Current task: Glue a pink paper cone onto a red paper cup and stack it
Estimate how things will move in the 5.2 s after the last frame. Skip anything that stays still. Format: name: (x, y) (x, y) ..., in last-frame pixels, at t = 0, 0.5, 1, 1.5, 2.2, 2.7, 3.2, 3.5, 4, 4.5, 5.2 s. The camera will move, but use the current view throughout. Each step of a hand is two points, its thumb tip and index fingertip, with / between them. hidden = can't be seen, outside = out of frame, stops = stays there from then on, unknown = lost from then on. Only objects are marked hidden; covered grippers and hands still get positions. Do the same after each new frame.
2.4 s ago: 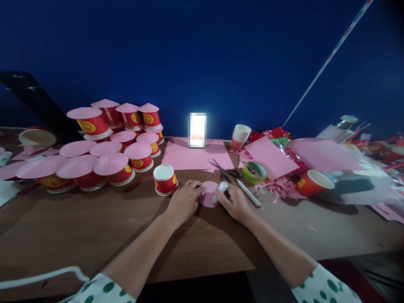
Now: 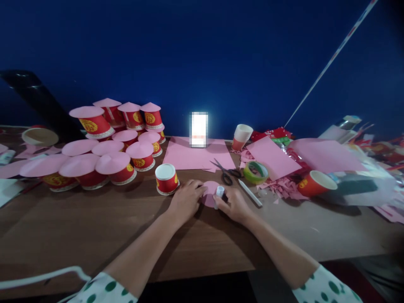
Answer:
white glue stick: (219, 194) (216, 194) (216, 195) (222, 189) (218, 199) (214, 199) (216, 200) (218, 200) (223, 202) (226, 193) (215, 196)
right hand: (216, 194)/(217, 199) (213, 197)/(215, 198) (214, 199)/(215, 200) (218, 189)/(218, 191) (218, 202)/(207, 196) (215, 203)/(207, 201) (219, 204)/(209, 200) (222, 204)/(211, 200) (225, 207)/(216, 199) (224, 198)/(219, 188) (212, 200)/(213, 198)

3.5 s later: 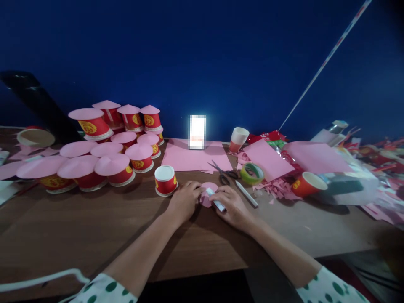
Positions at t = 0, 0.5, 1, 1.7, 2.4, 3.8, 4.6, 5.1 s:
white glue stick: (216, 200) (221, 203) (224, 193) (213, 196) (216, 193) (215, 194) (237, 183) (229, 177)
left hand: (196, 197)/(206, 190) (197, 196)/(205, 191) (199, 195)/(206, 191) (196, 197)/(206, 191) (196, 196)/(206, 191) (196, 197)/(206, 191) (199, 195)/(207, 190) (205, 198)/(201, 184)
right hand: (219, 205)/(209, 201) (223, 207)/(214, 200) (222, 199)/(217, 189) (211, 201)/(212, 199) (215, 197)/(217, 199) (212, 198)/(213, 199) (236, 186)/(235, 178) (232, 180)/(233, 179)

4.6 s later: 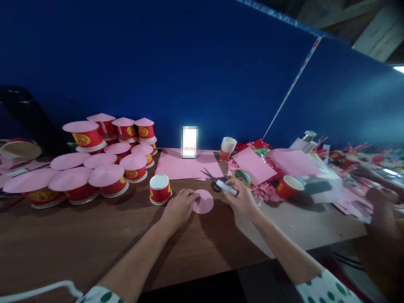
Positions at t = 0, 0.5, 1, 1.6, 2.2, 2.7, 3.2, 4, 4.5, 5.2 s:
pink paper circle cone: (203, 201) (201, 198) (200, 198) (201, 196) (206, 181) stops
white glue stick: (227, 188) (220, 183) (224, 185) stops
left hand: (192, 201)/(200, 196) (198, 204)/(195, 191) (196, 203)/(197, 192) (193, 198)/(196, 185) (201, 181)/(200, 179) (205, 187)/(200, 185) (207, 188)/(202, 187) (208, 188)/(202, 185) (211, 192)/(204, 184) (209, 189)/(202, 180)
right hand: (226, 190)/(225, 183) (223, 185)/(224, 184) (207, 195)/(210, 194) (208, 196)/(208, 187) (214, 183)/(214, 186) (212, 184)/(213, 186) (212, 182)/(213, 186) (210, 184)/(211, 185) (209, 185)/(209, 182) (209, 186)/(209, 181)

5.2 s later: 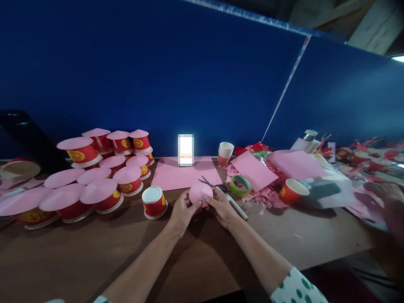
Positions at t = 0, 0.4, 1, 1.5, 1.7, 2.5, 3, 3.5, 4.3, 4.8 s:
pink paper circle cone: (201, 194) (200, 193) (196, 197) (195, 199) (194, 197) (199, 209) (198, 210) (196, 208) (197, 212) (197, 212)
left hand: (204, 200)/(197, 190) (201, 197)/(197, 190) (200, 196)/(194, 187) (198, 196)/(190, 186) (197, 196)/(188, 185) (204, 206)/(201, 195) (203, 205)/(201, 201) stops
right hand: (203, 197)/(205, 190) (203, 199)/(206, 191) (203, 200)/(203, 191) (201, 205)/(202, 192) (202, 202)/(203, 191) (206, 205)/(205, 189) (208, 201)/(207, 187) (229, 177)/(228, 187) (228, 198)/(225, 193) (224, 182)/(223, 180)

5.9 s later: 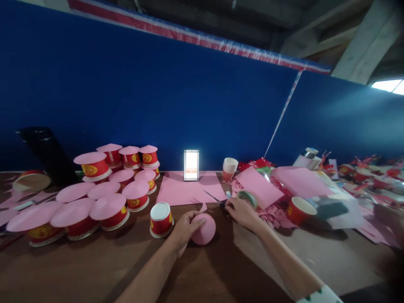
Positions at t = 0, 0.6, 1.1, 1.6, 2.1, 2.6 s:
black-handled scissors: (220, 202) (220, 206) (220, 212) (225, 222) stops
right hand: (228, 205)/(227, 208) (221, 215)/(219, 205) (220, 226)/(217, 213) (228, 234)/(219, 227) (228, 234)/(220, 228) (226, 229)/(219, 221)

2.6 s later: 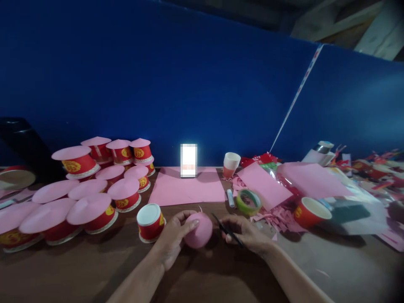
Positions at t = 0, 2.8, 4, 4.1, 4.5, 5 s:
black-handled scissors: (225, 229) (222, 257) (225, 238) (224, 239) (230, 241) (230, 248)
left hand: (199, 219)/(197, 213) (198, 219)/(195, 205) (198, 219)/(195, 209) (198, 219)/(195, 209) (199, 221)/(196, 210) (203, 226)/(200, 213)
right hand: (224, 237)/(217, 225) outside (230, 251)/(225, 238) (232, 249)/(225, 239) (235, 247)/(224, 236) (227, 262)/(223, 246)

